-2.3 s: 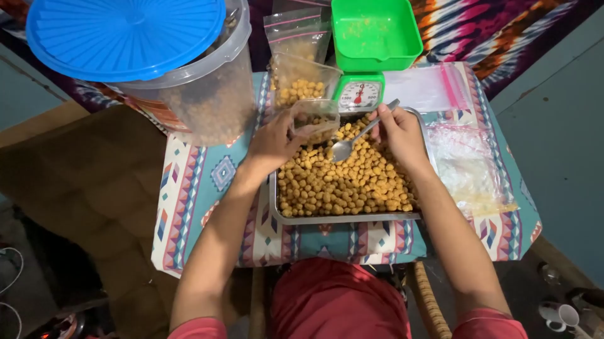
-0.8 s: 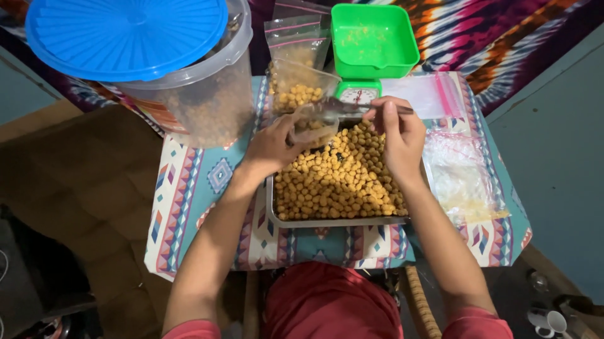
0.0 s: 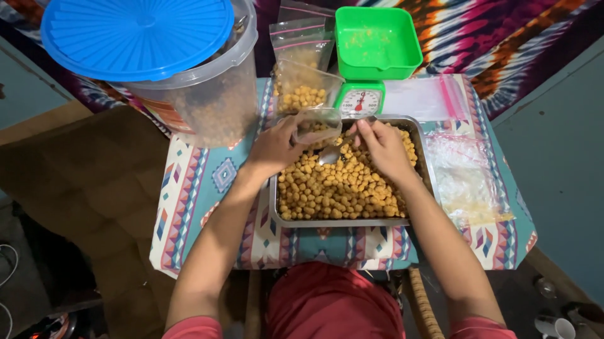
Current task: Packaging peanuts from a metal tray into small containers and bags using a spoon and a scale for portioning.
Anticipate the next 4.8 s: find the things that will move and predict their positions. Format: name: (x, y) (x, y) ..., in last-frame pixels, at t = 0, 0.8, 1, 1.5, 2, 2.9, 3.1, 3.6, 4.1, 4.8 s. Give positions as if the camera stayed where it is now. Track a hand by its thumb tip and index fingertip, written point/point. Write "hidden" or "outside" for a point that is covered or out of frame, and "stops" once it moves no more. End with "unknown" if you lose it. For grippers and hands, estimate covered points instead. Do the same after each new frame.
metal spoon: (345, 141) (349, 150) (350, 143) (342, 144) (347, 142) (356, 108) (368, 103) (344, 141) (344, 135) (351, 138)
right hand: (359, 121)/(351, 137) (366, 118)/(356, 134) (370, 115)/(358, 130) (357, 126)/(349, 143) (371, 112)/(358, 126) (393, 83)/(376, 94) (408, 88)/(387, 91) (349, 113)/(353, 135) (348, 112)/(349, 133) (369, 101)/(358, 117)

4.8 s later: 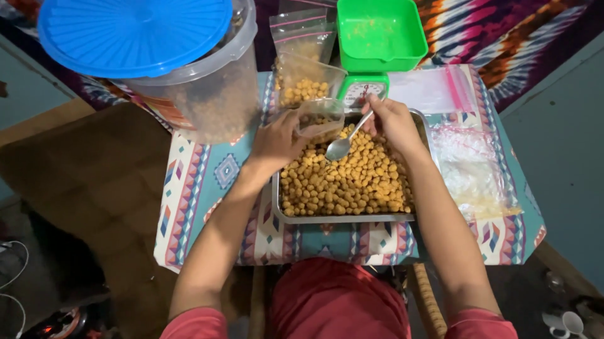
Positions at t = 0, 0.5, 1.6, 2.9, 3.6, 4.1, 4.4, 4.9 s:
metal spoon: (354, 133) (344, 129) (369, 110) (345, 139) (365, 122) (361, 104) (380, 91) (369, 114)
left hand: (315, 132)/(305, 121) (316, 125)/(311, 112) (317, 129)/(309, 111) (316, 128)/(308, 121) (312, 127)/(310, 104) (312, 127)/(310, 103) (313, 128)/(310, 109) (308, 132)/(308, 118)
right hand: (372, 95)/(361, 112) (353, 108)/(349, 129) (403, 84)/(386, 94) (349, 113)/(349, 137) (388, 88)/(376, 105) (385, 98)/(371, 100) (411, 90)/(399, 90) (376, 94)/(376, 111)

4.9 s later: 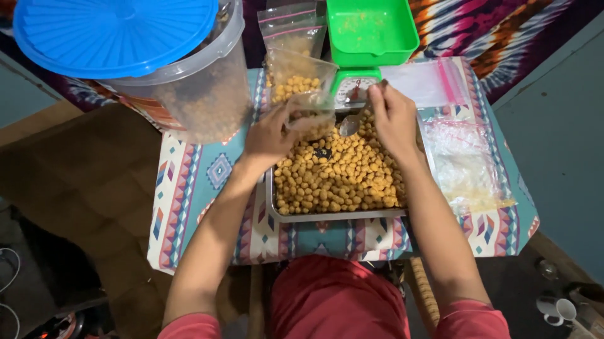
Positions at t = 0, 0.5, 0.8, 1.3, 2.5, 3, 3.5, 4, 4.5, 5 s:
metal spoon: (362, 109) (346, 126) (356, 121) (363, 90) (431, 107) (410, 119) (393, 111) stops
round blue lid: (115, 20) (115, 20) (115, 20) (115, 20) (115, 20) (115, 20) (112, 15) outside outside (2, 16)
long metal ladle: hidden hidden hidden hidden hidden hidden hidden (225, 21) (169, 23) (173, 32)
left hand: (301, 129)/(300, 115) (307, 123)/(299, 99) (308, 138)/(290, 96) (302, 137)/(284, 106) (274, 100)/(272, 82) (237, 102)/(234, 102) (81, 85)/(99, 52) (37, 42)/(17, 34) (55, 43)/(28, 43) (58, 45)/(28, 37)
right hand: (369, 89)/(369, 106) (351, 105)/(352, 127) (370, 90)/(359, 107) (387, 60)/(374, 77) (467, 95)/(452, 100) (440, 113)/(436, 113) (362, 65)/(369, 43) (201, 17)/outside (176, 33)/(155, 23) (160, 31)/(158, 30)

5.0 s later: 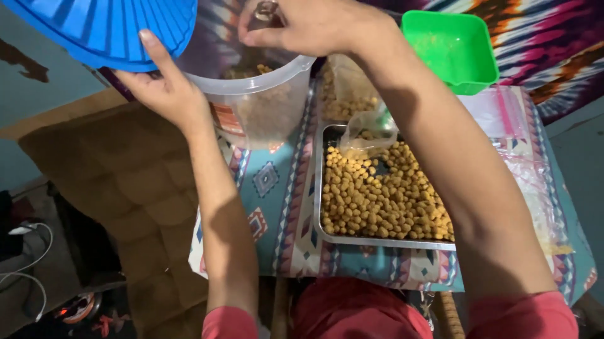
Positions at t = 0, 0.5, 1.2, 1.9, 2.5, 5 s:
round blue lid: (109, 17) outside outside outside outside (159, 12)
long metal ladle: (257, 42) (239, 44) (268, 42) (244, 44) (250, 35) (531, 46)
left hand: (145, 46)/(117, 35) (148, 41)/(119, 29) (146, 40)/(113, 31) (147, 40)/(116, 30) (142, 36)/(111, 22) (150, 41)/(120, 32)
right hand: (245, 41)/(241, 39) (231, 69)/(255, 52) outside/(258, 38) (214, 10)/(231, 45) (241, 2)/(244, 19) outside/(596, 87)

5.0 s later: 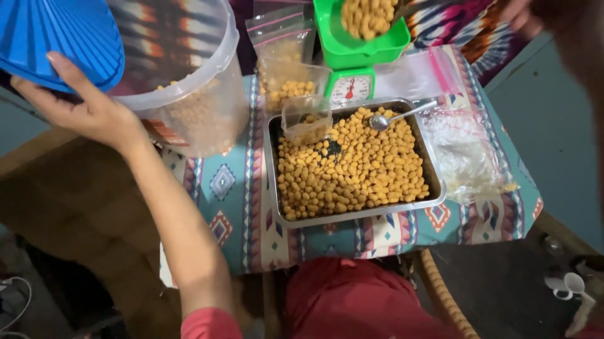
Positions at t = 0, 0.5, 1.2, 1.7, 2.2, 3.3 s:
round blue lid: (55, 36) (55, 29) (22, 28) (17, 22) (39, 37) (55, 42)
long metal ladle: (434, 5) (462, 22) (211, 43) (163, 62) (178, 52) (170, 53)
left hand: (54, 67)/(19, 63) (41, 61)/(19, 54) (32, 71)/outside (37, 65)/(3, 62) (40, 66)/(19, 62) (54, 65)/(21, 58)
right hand: outside/(496, 31) (503, 64)/(503, 63) (218, 70)/(210, 43) (155, 83)/(162, 63) (173, 67)/(168, 51) (150, 12)/(157, 36)

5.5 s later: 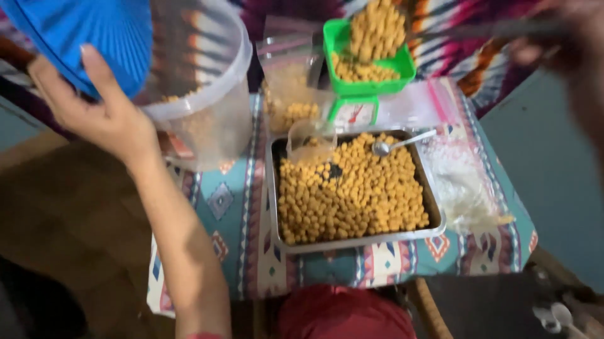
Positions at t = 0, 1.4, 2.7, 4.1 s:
round blue lid: (85, 38) outside (18, 4) outside
long metal ladle: hidden hidden (176, 56) (159, 59)
left hand: (78, 53)/(75, 58) (46, 65)/(17, 56) (55, 64)/(11, 55) (61, 65)/(10, 64)

